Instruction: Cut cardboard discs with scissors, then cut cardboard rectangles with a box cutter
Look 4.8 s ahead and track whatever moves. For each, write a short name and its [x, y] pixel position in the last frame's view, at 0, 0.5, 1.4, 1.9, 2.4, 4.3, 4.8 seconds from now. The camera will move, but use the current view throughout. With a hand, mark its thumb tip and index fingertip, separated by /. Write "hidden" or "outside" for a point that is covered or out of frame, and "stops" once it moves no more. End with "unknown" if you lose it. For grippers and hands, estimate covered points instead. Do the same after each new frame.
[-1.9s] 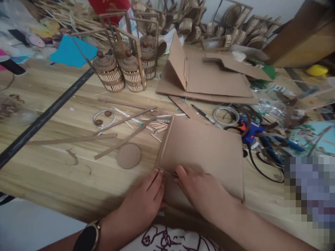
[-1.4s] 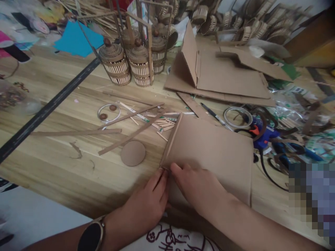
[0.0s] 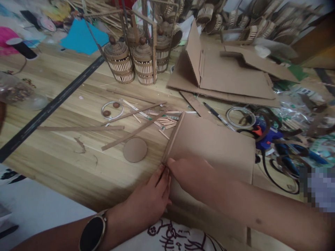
right hand: [186, 173]/[174, 170] [185, 172]/[175, 171] [189, 173]/[179, 173] [184, 171]/[181, 173] [182, 172]/[176, 171] unknown

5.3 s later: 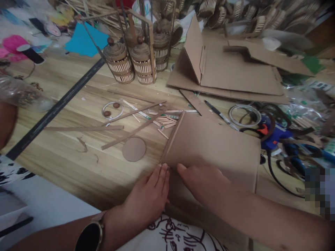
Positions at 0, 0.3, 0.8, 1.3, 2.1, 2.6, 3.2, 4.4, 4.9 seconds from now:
rectangular brown cardboard sheet: [214, 158] [214, 159] [214, 160] [213, 162] [209, 160] [209, 160] [210, 157] [200, 180] [178, 167]
black and yellow box cutter: hidden hidden [181, 170] [190, 175] [193, 182] [184, 177] [197, 172] [292, 197] [311, 187]
left hand: [167, 197]/[167, 173] [166, 198]/[167, 173] [167, 198]/[167, 173] [166, 199]/[167, 173] [169, 197]/[175, 174] [171, 197]/[176, 174] [169, 199]/[176, 175] [172, 146]/[181, 141] unknown
right hand: [190, 177]/[184, 175] [194, 178]/[187, 177] [203, 179]/[191, 179] [215, 183]/[198, 183] [197, 178]/[197, 179] [193, 176]/[191, 177] [197, 172]/[199, 174] [248, 173]/[246, 164] [253, 169]/[260, 166]

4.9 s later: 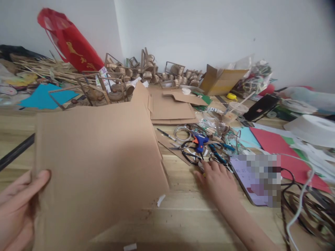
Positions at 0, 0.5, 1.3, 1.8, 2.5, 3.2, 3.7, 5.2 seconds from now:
rectangular brown cardboard sheet: [142, 188] [119, 183] [148, 200] [155, 192] [162, 185] [162, 182] [164, 177] [165, 176]
black and yellow box cutter: [202, 167] [207, 176] [216, 193] stops
wide cardboard strip with printed underside: [172, 146] [170, 145] [169, 135] [167, 154] [162, 190] [163, 189] [164, 182] [166, 183]
right hand: [196, 170]/[201, 166] [175, 152]/[180, 149] [184, 140]/[187, 146] [199, 163]/[192, 165] [188, 195]/[180, 182] [191, 191]/[181, 182] [191, 185]/[182, 176] [190, 185]/[181, 180]

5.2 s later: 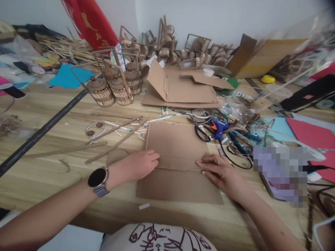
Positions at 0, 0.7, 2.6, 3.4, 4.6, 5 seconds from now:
black and clear pen: [182, 112] [182, 112] [231, 187] [215, 185] [188, 196] [173, 190]
right hand: [203, 169]/[194, 163] [204, 169]/[195, 164] [210, 166]/[206, 162] [202, 170]/[200, 169] [167, 181]/[163, 180] [153, 175]/[151, 175]

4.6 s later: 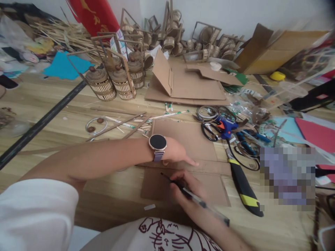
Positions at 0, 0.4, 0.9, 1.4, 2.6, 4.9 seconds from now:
wide cardboard strip with printed underside: [186, 166] [184, 166] [184, 166] hidden [186, 168] [193, 169]
black and clear pen: [195, 198] [178, 190] [175, 188] [192, 190] [252, 204] [195, 142]
left hand: [164, 159]/[196, 165] [173, 158]/[195, 167] [187, 164]/[192, 164] unknown
right hand: [174, 183]/[170, 182] [159, 176]/[156, 175] [156, 174]/[154, 175] [170, 175]/[169, 177] [218, 181]/[220, 188] unknown

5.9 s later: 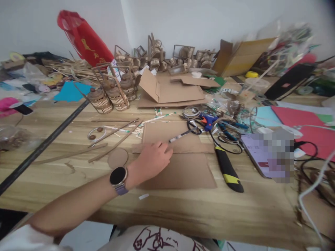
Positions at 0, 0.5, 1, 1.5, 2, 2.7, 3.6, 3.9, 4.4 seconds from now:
rectangular brown cardboard sheet: [176, 155] [173, 156] [172, 153] [172, 151] [170, 150] stops
black and yellow box cutter: [226, 166] [243, 184] [248, 178] [219, 170] [214, 170] [184, 165] [200, 178] [199, 176] [198, 174]
black and clear pen: [179, 137] [187, 131] stops
left hand: [167, 161]/[168, 156] [166, 180]/[170, 169] [165, 182]/[170, 162] [162, 196]/[172, 171] [159, 185]/[164, 165] [163, 177]/[164, 156] stops

